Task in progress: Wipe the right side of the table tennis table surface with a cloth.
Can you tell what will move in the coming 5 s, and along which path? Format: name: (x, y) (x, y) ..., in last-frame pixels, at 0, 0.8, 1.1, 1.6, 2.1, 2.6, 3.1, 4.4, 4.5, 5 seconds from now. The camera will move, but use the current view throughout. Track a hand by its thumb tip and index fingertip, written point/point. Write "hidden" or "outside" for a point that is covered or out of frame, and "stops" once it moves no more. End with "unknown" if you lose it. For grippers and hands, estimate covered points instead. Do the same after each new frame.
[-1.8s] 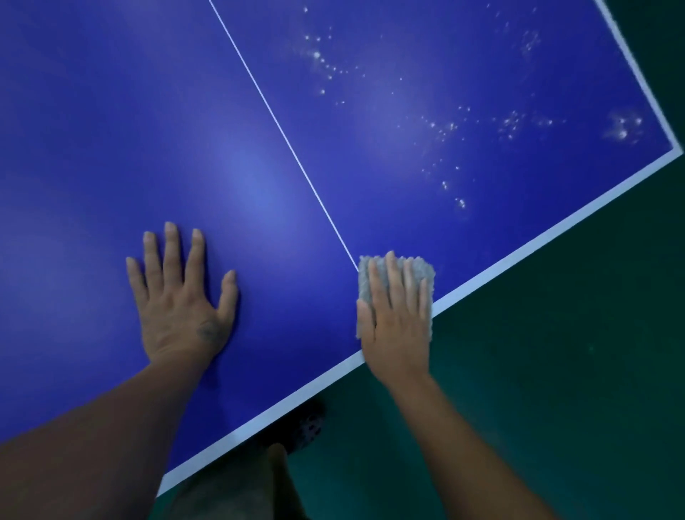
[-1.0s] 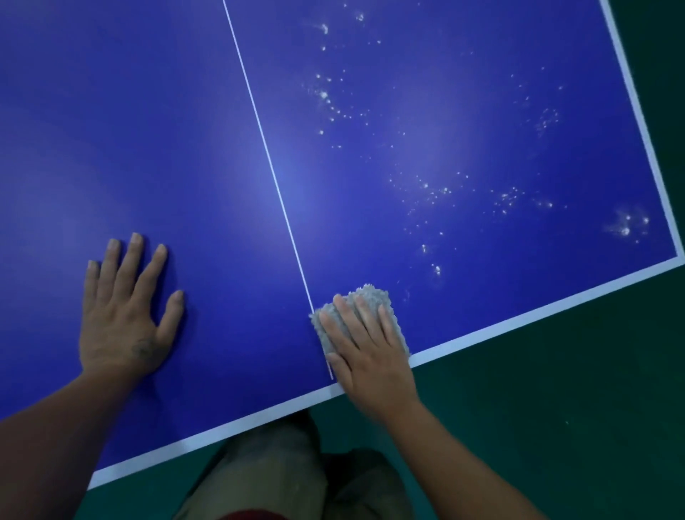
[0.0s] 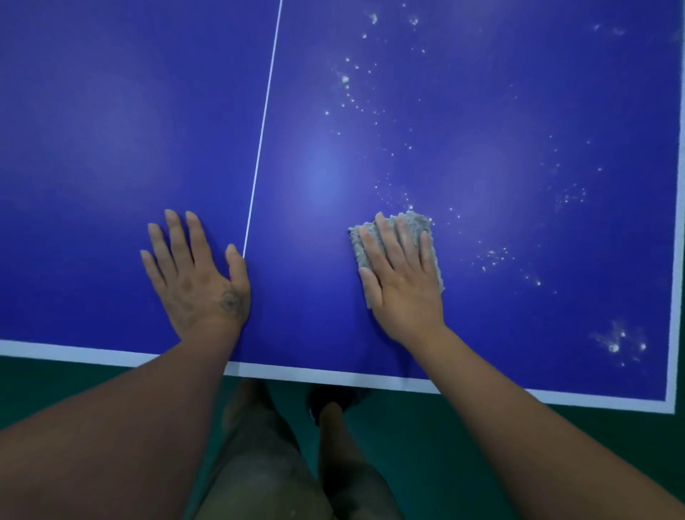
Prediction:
light gray cleaning cloth: (396, 259) (315, 226) (318, 285) (316, 291) (387, 207) (372, 320) (410, 261) (428, 236) (424, 213) (465, 292)
left hand: (225, 249)/(178, 217) (216, 247)/(175, 216) (214, 246)/(175, 216) (209, 248)/(178, 216) (211, 249)/(177, 217) (213, 251)/(178, 218) (214, 252)/(181, 219) (310, 285)/(276, 259) stops
right hand: (371, 264)/(374, 226) (287, 244)/(279, 205) (296, 309)/(275, 278) (289, 310)/(281, 267) (368, 225)/(359, 181) (347, 337)/(345, 295) (388, 272)/(400, 226) (403, 252)/(419, 204) (402, 227)/(419, 181) (440, 301)/(452, 258)

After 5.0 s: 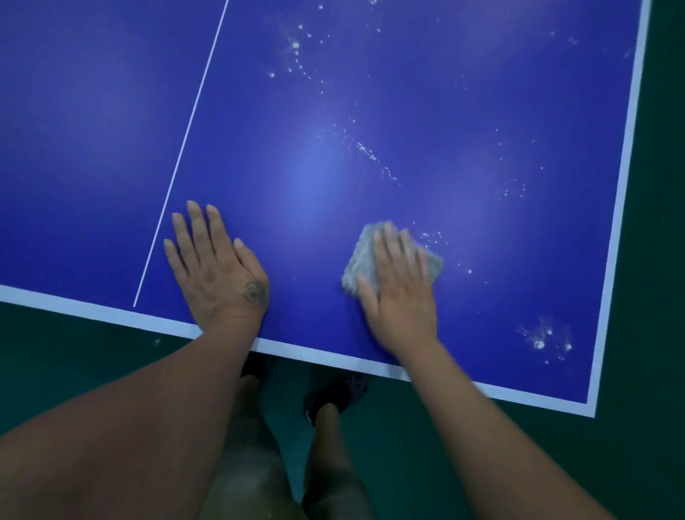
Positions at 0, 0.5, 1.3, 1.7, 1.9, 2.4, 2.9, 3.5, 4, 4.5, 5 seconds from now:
light gray cleaning cloth: (391, 269) (398, 326) (445, 338) (463, 224) (455, 312) (475, 264) (519, 300) (525, 369) (546, 286) (593, 295) (559, 365)
left hand: (231, 242)/(198, 208) (251, 251)/(213, 222) (330, 266)/(288, 237) (332, 267)/(290, 237) (332, 267)/(290, 237) (333, 267)/(291, 238) (411, 294)/(374, 267) (411, 294)/(379, 266) stops
right hand: (365, 275)/(382, 234) (376, 335)/(395, 289) (422, 345)/(435, 305) (444, 230)/(464, 191) (436, 319)/(454, 280) (452, 269)/(471, 231) (496, 303)/(509, 264) (500, 375)/(515, 333) (526, 288)/(547, 252) (572, 296)/(592, 264) (537, 366)/(557, 333)

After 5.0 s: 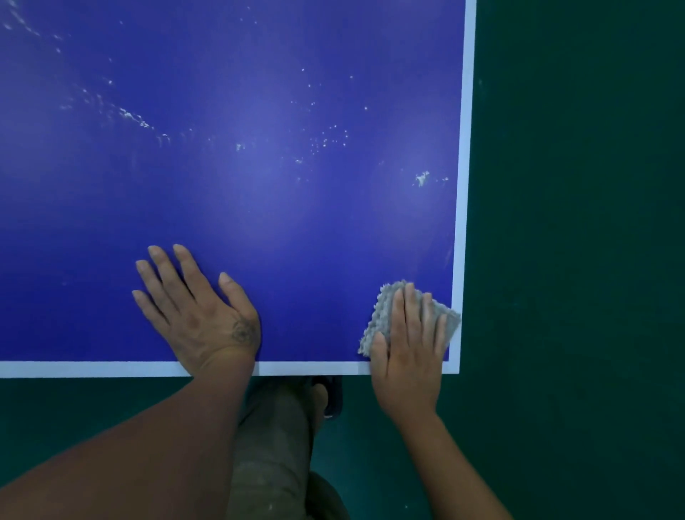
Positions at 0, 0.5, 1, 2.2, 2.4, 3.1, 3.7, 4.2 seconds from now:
light gray cleaning cloth: (408, 327) (414, 169) (424, 222) (402, 126) (406, 173) (328, 85) (274, 207) (261, 56)
left hand: (215, 278)/(163, 253) (215, 278)/(163, 253) (219, 277)/(165, 253) (340, 284)/(294, 293) (340, 284)/(294, 293) (335, 288)/(290, 295) (334, 292)/(291, 297) (330, 293)/(289, 299)
right hand: (385, 332)/(405, 292) (388, 177)/(408, 141) (407, 241)/(402, 199) (397, 150)/(382, 103) (407, 200)/(383, 157) (319, 102)/(297, 61) (287, 227)/(244, 220) (256, 80)/(228, 28)

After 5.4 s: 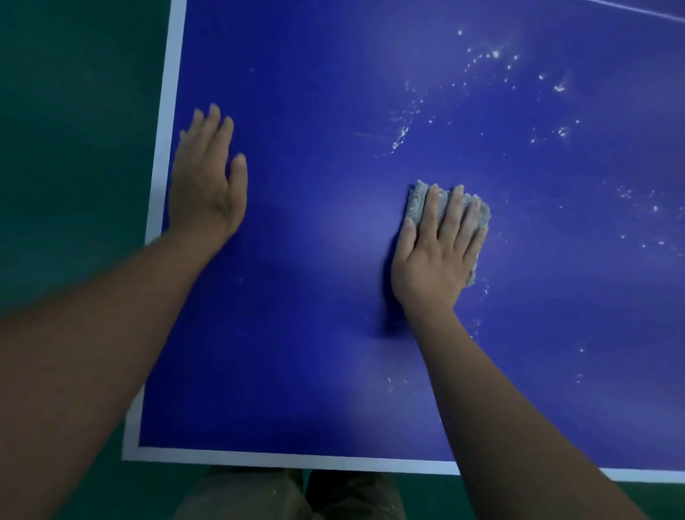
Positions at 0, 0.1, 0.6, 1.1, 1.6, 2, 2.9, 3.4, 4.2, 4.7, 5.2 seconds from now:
light gray cleaning cloth: (444, 232) (445, 231) (341, 159) (425, 145) (488, 79) (369, 60) (370, 64) (501, 81) (459, 124) (470, 186) (455, 283)
left hand: (235, 154)/(218, 113) (238, 128)/(219, 85) (242, 124)/(219, 78) (238, 123)/(217, 79) (236, 123)/(218, 80) (236, 125)/(220, 90) (236, 127)/(220, 90) (237, 128)/(221, 91) (236, 126)/(221, 89) (236, 127)/(220, 88) (258, 192)/(234, 144)
right hand: (418, 220)/(445, 188) (418, 222)/(445, 189) (312, 158)/(323, 119) (397, 136)/(425, 103) (462, 70)/(486, 41) (339, 55)/(356, 14) (341, 56)/(354, 23) (474, 68)/(505, 42) (431, 125)/(444, 89) (446, 175)/(468, 145) (431, 272)/(454, 238)

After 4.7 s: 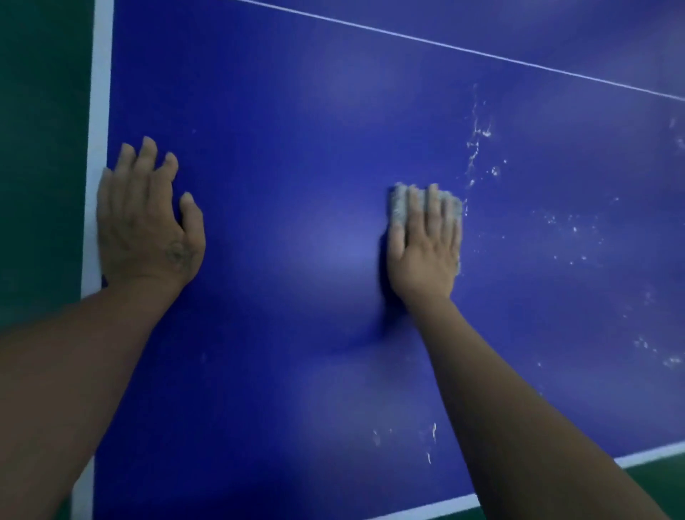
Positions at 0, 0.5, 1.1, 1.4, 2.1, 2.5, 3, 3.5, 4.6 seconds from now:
light gray cleaning cloth: (425, 228) (424, 324) (428, 314) (383, 296) (405, 206) (448, 234) (436, 317) (395, 416) (460, 438)
left hand: (181, 193)/(159, 152) (214, 261)/(181, 212) (273, 355)/(222, 326) (274, 352)/(223, 324) (271, 353)/(222, 323) (271, 354)/(223, 325) (268, 356)/(220, 325) (267, 356)/(221, 329) (272, 362)/(225, 331)
right hand: (402, 221)/(418, 190) (401, 317)/(418, 280) (403, 314)/(413, 272) (356, 312)/(351, 272) (384, 202)/(383, 164) (424, 232)/(432, 196) (410, 320)/(412, 283) (366, 426)/(367, 384) (436, 438)/(444, 392)

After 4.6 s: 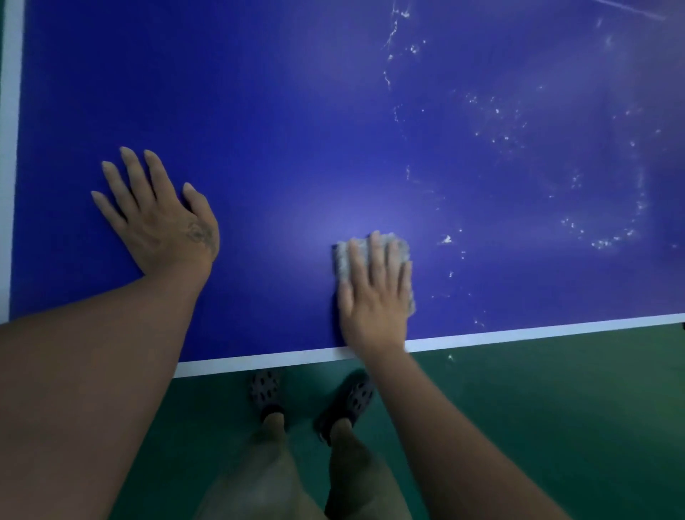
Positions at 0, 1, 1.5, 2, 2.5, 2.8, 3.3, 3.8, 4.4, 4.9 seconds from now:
light gray cleaning cloth: (375, 279) (470, 216) (414, 210) (409, 158) (448, 121) (363, 115) (446, 97) (383, 48) (360, 30) (457, 35)
left hand: (183, 186)/(137, 154) (331, 172)/(291, 140) (322, 169)/(289, 139) (324, 169)/(289, 140) (321, 171)/(287, 141) (320, 174)/(286, 143) (323, 169)/(288, 141) (324, 74)/(293, 42) stops
right hand: (351, 277)/(360, 240) (448, 226)/(446, 193) (393, 226)/(385, 191) (387, 160)/(389, 127) (427, 117)/(437, 87) (338, 111)/(342, 77) (425, 90)/(433, 63) (361, 43)/(363, 13) (339, 25)/outside (438, 24)/(453, 2)

